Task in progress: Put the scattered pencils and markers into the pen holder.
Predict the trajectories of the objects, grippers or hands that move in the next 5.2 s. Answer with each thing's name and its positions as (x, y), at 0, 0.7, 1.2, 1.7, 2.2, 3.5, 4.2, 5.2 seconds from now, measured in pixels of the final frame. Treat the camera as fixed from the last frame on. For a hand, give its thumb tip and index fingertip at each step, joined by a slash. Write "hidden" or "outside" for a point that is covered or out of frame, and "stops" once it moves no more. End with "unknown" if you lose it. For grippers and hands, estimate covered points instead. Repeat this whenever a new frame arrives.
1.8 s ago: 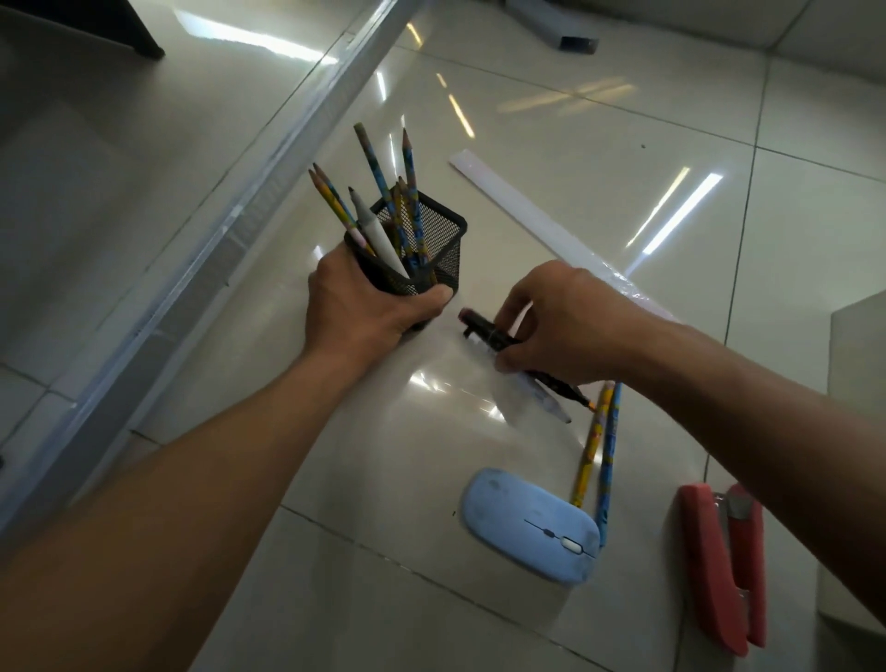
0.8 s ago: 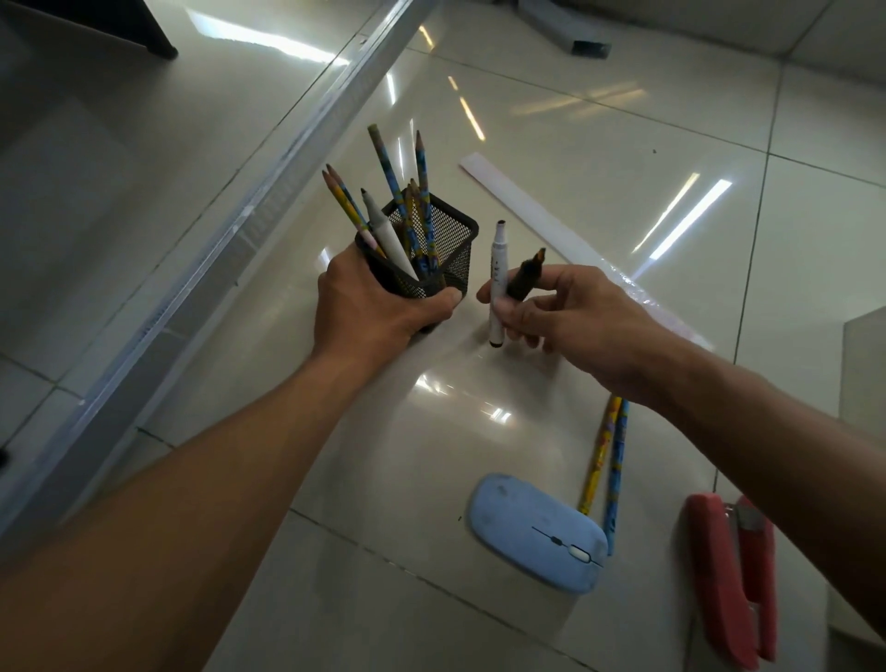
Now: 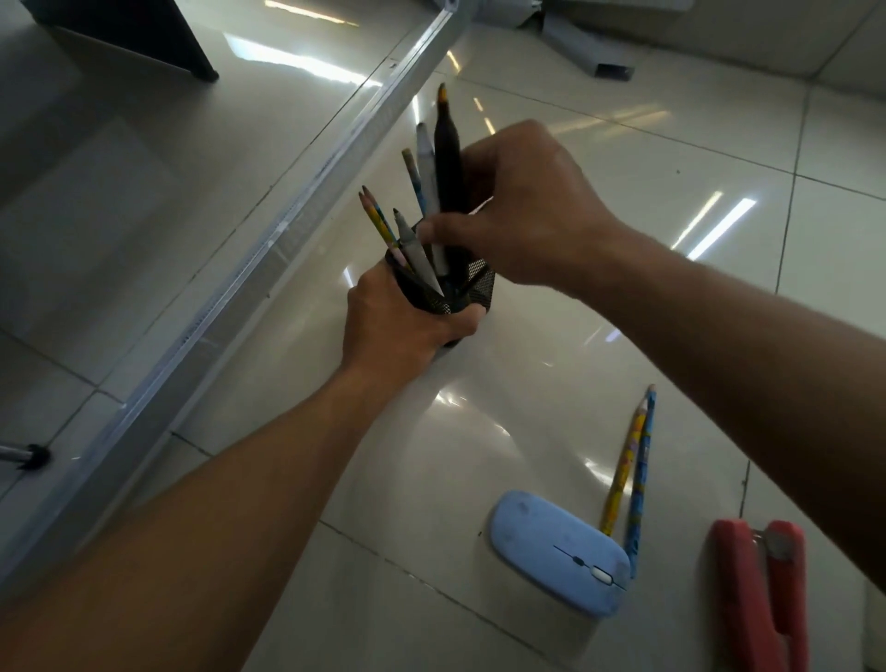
black and white markers: (442, 194) (443, 207) (413, 250) (414, 266) (432, 259) hidden hidden hidden
yellow and blue pencils: (633, 471) (633, 471) (633, 471) (633, 471) (633, 471) (633, 471) (629, 469) (588, 325)
left hand: (484, 309)/(439, 272) (483, 308)/(439, 278) (484, 309)/(440, 264) (485, 307)/(439, 276) (488, 309)/(432, 255) (487, 304)/(425, 258) (484, 304)/(424, 256) (487, 308)/(432, 261)
right hand: (419, 222)/(435, 184) (433, 173)/(433, 165) (408, 266)/(414, 234) (397, 228)/(406, 219) (467, 192)/(476, 196) (642, 431)/(662, 454) (615, 433)/(641, 446) (582, 277)/(579, 290)

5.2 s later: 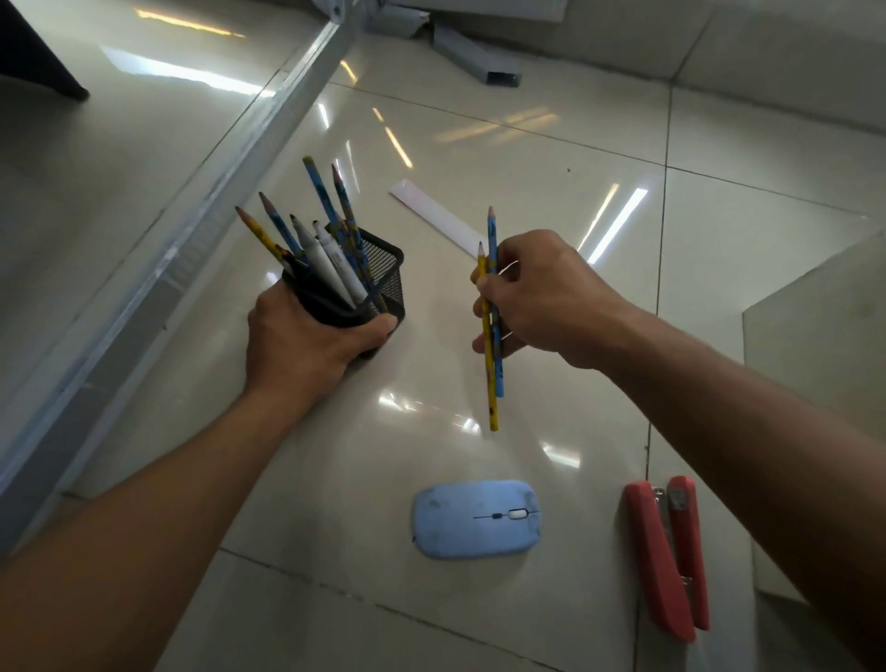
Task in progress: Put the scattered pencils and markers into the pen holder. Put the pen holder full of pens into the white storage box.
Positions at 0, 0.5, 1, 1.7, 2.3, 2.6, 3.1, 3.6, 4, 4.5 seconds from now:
black mesh pen holder: (350, 292) (353, 291) (470, 251) (466, 249) (471, 251) (469, 251) (478, 235) (519, 186) (667, 151) outside
yellow and blue pencils: (491, 321) (479, 281) (550, 71) (466, 180) (471, 208) (456, 202) hidden hidden hidden hidden
left hand: (394, 316)/(337, 275) (394, 323)/(325, 268) (494, 287)/(453, 222) (502, 276)/(470, 224) (506, 272)/(472, 223) (504, 273)/(470, 223) (524, 275)/(427, 185) (529, 201)/(510, 117) (647, 167)/(688, 78) outside
right hand: (478, 277)/(479, 289) (461, 257)/(461, 240) (539, 48)/(531, 15) (454, 187)/(457, 167) (465, 188)/(473, 176) (467, 206)/(467, 196) (533, 173)/(515, 178) (567, 151)/(541, 121) (681, 177)/(685, 100) outside

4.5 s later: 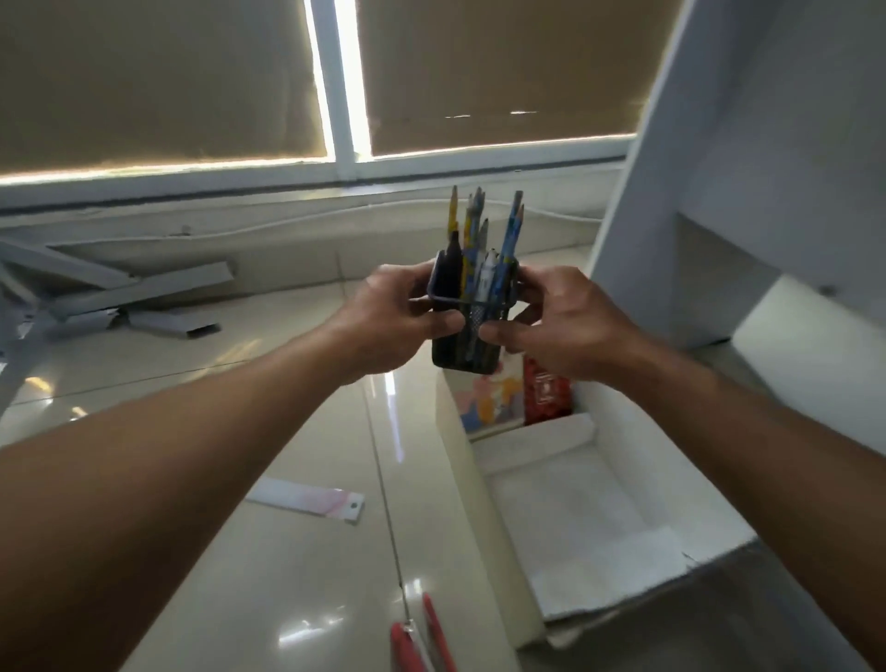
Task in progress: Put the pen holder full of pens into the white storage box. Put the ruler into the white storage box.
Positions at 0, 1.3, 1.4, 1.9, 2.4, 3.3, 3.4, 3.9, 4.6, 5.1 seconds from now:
black mesh pen holder: (471, 319) (575, 461) (574, 463) (579, 459) (588, 456) (589, 453) (589, 452) (592, 453) stops
left hand: (456, 320)/(476, 278) (558, 441)/(569, 427) (560, 440)/(570, 428) (574, 432)/(557, 452) (577, 431)/(578, 456) (575, 423)/(582, 455) (577, 420)/(572, 457) (567, 416)/(561, 442) (421, 372)/(410, 320) (215, 513)/(196, 465)
right hand: (480, 331)/(474, 284) (603, 481)/(603, 468) (602, 477)/(604, 470) (608, 469)/(595, 472) (624, 466)/(606, 477) (626, 462)/(600, 472) (625, 460)/(599, 473) (628, 475)/(595, 467) (437, 409)/(442, 349) (267, 505)/(256, 444)

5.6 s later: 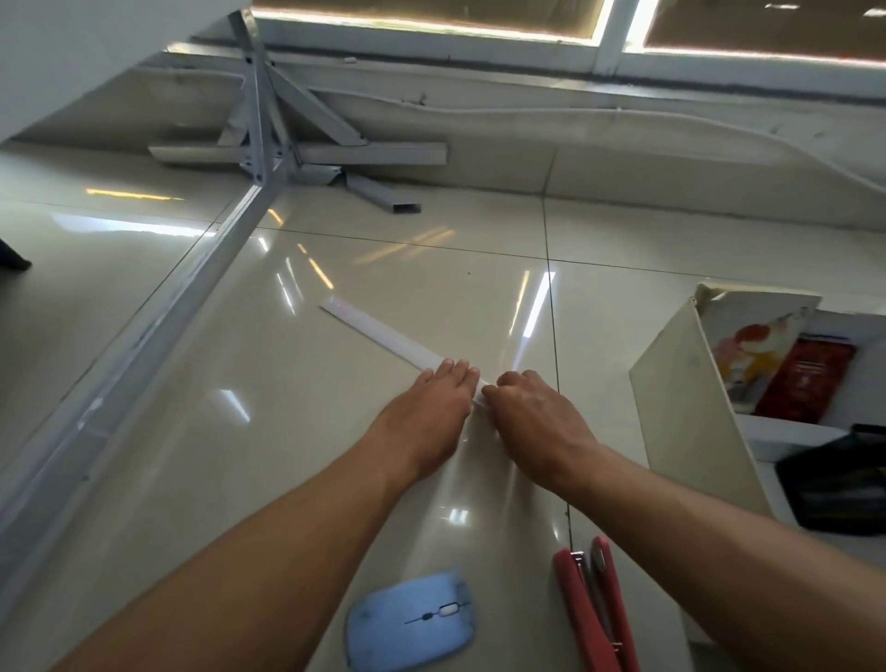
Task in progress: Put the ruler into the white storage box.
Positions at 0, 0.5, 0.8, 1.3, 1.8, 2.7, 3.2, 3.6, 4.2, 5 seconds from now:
ruler in red and white sleeve: (419, 356) (423, 358) (424, 354) (439, 333) (469, 257) (566, 198) (737, 232) (726, 298) (731, 323) (710, 322)
left hand: (454, 395)/(476, 352) (470, 395)/(485, 386) (477, 377)/(490, 378) (502, 332)/(511, 326) (488, 180)/(476, 171) (528, 116)/(509, 124) (739, 164)/(723, 155) (713, 244)/(706, 243) (709, 273)/(689, 259) (689, 304)/(663, 274)
right hand: (502, 403)/(490, 402) (510, 409)/(489, 401) (516, 392)/(507, 390) (504, 361)/(541, 328) (456, 326)/(458, 316) (623, 241)/(621, 241) (798, 311)/(793, 301) (798, 362)/(782, 348) (794, 373)/(792, 366) (815, 373)/(847, 366)

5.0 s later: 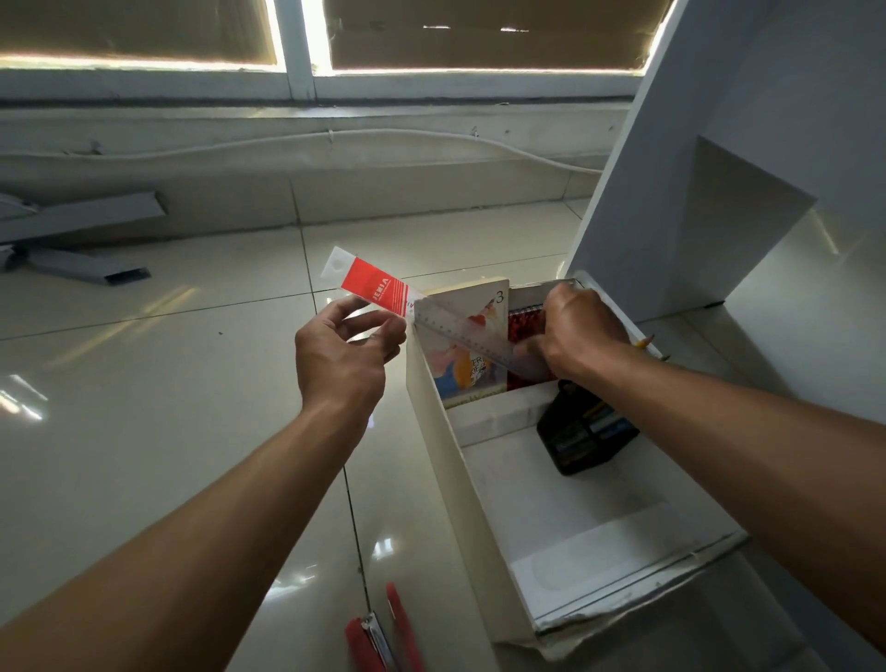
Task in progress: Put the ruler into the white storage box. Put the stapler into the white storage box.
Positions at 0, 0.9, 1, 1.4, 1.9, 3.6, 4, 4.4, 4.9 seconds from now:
red stapler: (382, 635) (382, 635) (382, 635) (382, 635) (370, 650) (503, 470) (482, 491) (480, 504) (473, 498)
left hand: (399, 320)/(372, 296) (326, 499)/(269, 381) (304, 525)/(251, 395) (263, 654)/(257, 525) outside/(416, 554) (514, 419)/(502, 398) (487, 389)/(493, 388) (472, 430)/(479, 407) (477, 407)/(489, 389)
right hand: (531, 342)/(547, 329) (286, 492)/(272, 387) (271, 531)/(257, 410) outside/(278, 591) outside/(361, 619) (480, 477)/(511, 466) (483, 492)/(496, 485) (468, 486)/(515, 488) (477, 488)/(479, 493)

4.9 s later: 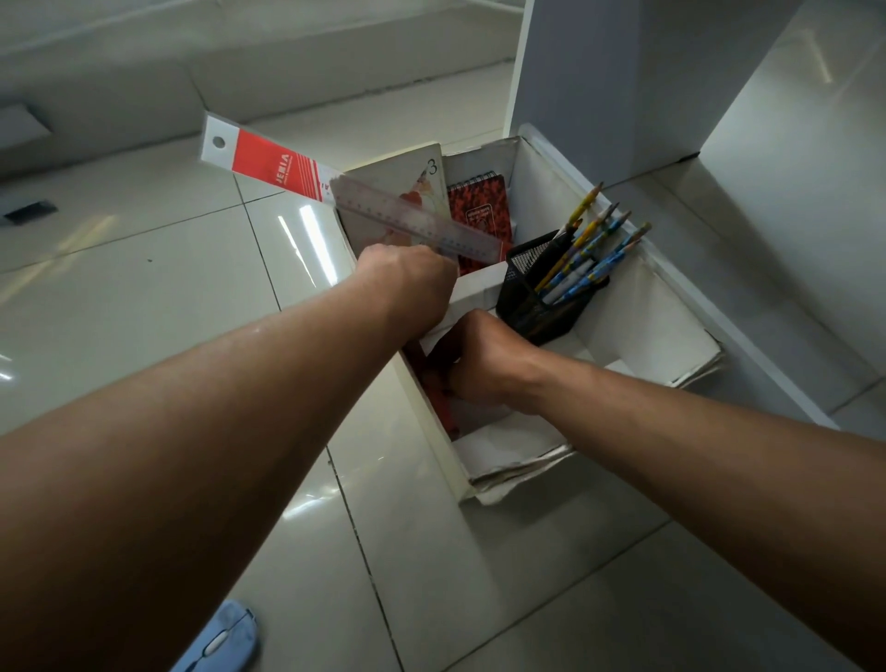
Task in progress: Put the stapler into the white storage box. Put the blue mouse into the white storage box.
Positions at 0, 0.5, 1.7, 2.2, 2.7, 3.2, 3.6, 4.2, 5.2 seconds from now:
blue computer mouse: (220, 641) (220, 641) (220, 641) (220, 641) (245, 619) (208, 516) (203, 347) (422, 174) (464, 373)
left hand: (425, 294)/(438, 275) (427, 289)/(440, 279) (271, 296)/(230, 185) (180, 507)/(107, 385) outside/(181, 624) (161, 617)/(137, 548) (183, 420)/(141, 338) (463, 108)/(385, 95) (458, 310)/(447, 281)
right hand: (433, 373)/(437, 378) (437, 373)/(426, 366) (262, 282)/(263, 186) (151, 495)/(112, 386) outside/(142, 598) (187, 581)/(147, 516) (197, 397)/(183, 305) (420, 200)/(429, 156) (483, 375)/(497, 354)

